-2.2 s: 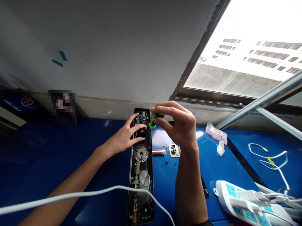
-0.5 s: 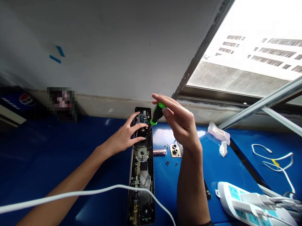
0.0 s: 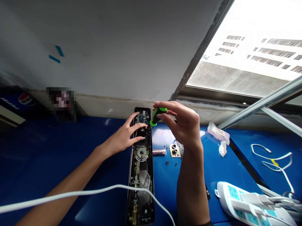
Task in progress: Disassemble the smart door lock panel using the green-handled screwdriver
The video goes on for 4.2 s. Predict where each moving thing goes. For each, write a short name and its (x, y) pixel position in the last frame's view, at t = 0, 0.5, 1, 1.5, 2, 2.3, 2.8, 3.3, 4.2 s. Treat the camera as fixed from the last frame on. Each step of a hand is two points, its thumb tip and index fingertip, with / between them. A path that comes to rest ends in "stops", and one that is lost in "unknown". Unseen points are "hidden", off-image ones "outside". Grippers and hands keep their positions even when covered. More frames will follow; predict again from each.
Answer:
green and black screwdriver: (156, 117) (156, 119) (159, 120) (178, 121) (176, 124) (181, 116) (176, 108) (177, 107) (175, 107)
left hand: (144, 137)/(148, 126) (144, 138)/(147, 126) (144, 138)/(148, 126) (152, 139)/(156, 124) (156, 143)/(160, 135) (150, 142)/(153, 131) (145, 134)/(147, 131) (145, 130)/(148, 125) (144, 131)/(148, 124)
right hand: (160, 115)/(154, 102) (152, 123)/(151, 111) (154, 126)/(153, 115) (174, 120)/(173, 111) (172, 121)/(172, 116) (180, 110)/(188, 98) (176, 103)/(188, 92) (181, 99)/(192, 91) (179, 96)/(187, 93)

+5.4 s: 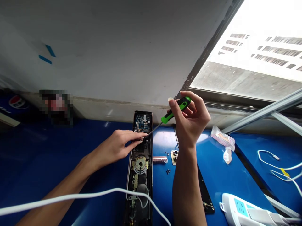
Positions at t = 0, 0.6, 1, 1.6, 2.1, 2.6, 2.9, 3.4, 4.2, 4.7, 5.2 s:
green and black screwdriver: (170, 114) (169, 114) (169, 114) (169, 111) (159, 113) (160, 116) (161, 118) (167, 116) (164, 116) (162, 115) (157, 113)
right hand: (170, 102)/(180, 95) (169, 101)/(179, 96) (170, 101)/(179, 95) (163, 115)/(174, 91) (154, 117)/(156, 98) (165, 113)/(157, 99) (164, 114)/(160, 102) (165, 114)/(166, 103) (158, 117)/(157, 104) (161, 117)/(159, 98) (154, 119)/(154, 100)

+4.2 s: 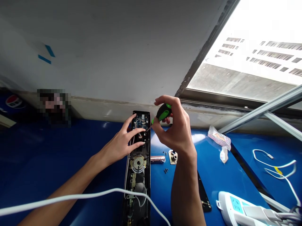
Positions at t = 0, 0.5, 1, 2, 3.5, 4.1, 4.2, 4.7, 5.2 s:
green and black screwdriver: (161, 116) (158, 114) (154, 112) (152, 120) (155, 115) (153, 116) (153, 115) (155, 118) (158, 117)
right hand: (156, 117)/(154, 103) (158, 116)/(156, 97) (152, 118)/(151, 100) (157, 124)/(147, 112) (160, 112)/(152, 96) (155, 114)/(149, 99) (158, 113)/(149, 97) (153, 117)/(149, 103) (155, 115)/(152, 102)

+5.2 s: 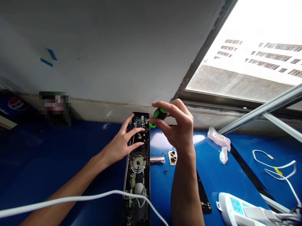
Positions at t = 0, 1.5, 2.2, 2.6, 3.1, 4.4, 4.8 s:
green and black screwdriver: (157, 118) (153, 120) (171, 127) (171, 134) (168, 132) (167, 117) (165, 118)
left hand: (142, 142)/(145, 131) (142, 145)/(145, 131) (151, 149)/(156, 142) (156, 156)/(160, 152) (154, 154)/(157, 150) (141, 144)/(142, 143) (142, 146)/(141, 145)
right hand: (154, 116)/(151, 103) (150, 124)/(146, 111) (168, 127)/(166, 117) (169, 134)/(168, 126) (164, 131)/(164, 123) (167, 113)/(179, 99) (165, 114)/(176, 99)

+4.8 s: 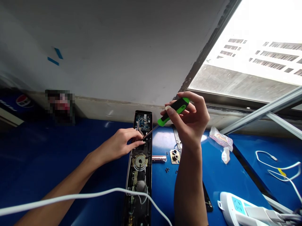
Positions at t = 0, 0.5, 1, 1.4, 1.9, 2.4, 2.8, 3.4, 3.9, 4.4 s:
green and black screwdriver: (168, 116) (165, 115) (158, 118) (161, 115) (163, 114) (160, 111) (154, 115) (143, 117) (136, 120) (136, 125)
left hand: (145, 143)/(143, 142) (142, 143)/(143, 143) (142, 145)/(142, 146) (142, 144)/(143, 144) (142, 144)/(143, 145) (137, 136)/(138, 132) (133, 137)/(133, 134) stops
right hand: (168, 111)/(179, 97) (164, 112)/(171, 96) (155, 117)/(161, 95) (161, 112)/(169, 94) (162, 113)/(170, 93) (155, 117)/(169, 88) (151, 119)/(158, 94) (139, 124)/(140, 103) (135, 123)/(127, 105) (140, 122)/(128, 112)

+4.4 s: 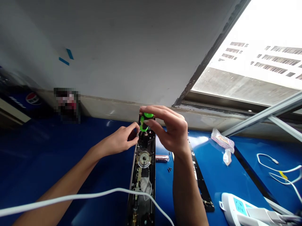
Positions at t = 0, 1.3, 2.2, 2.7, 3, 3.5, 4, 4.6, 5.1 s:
right hand: (149, 120)/(139, 110) (152, 116)/(141, 104) (146, 118)/(143, 108) (149, 115)/(142, 105) (146, 119)/(142, 109) (146, 122)/(136, 108) (140, 130)/(130, 122) (148, 127)/(141, 117) (151, 130)/(140, 121)

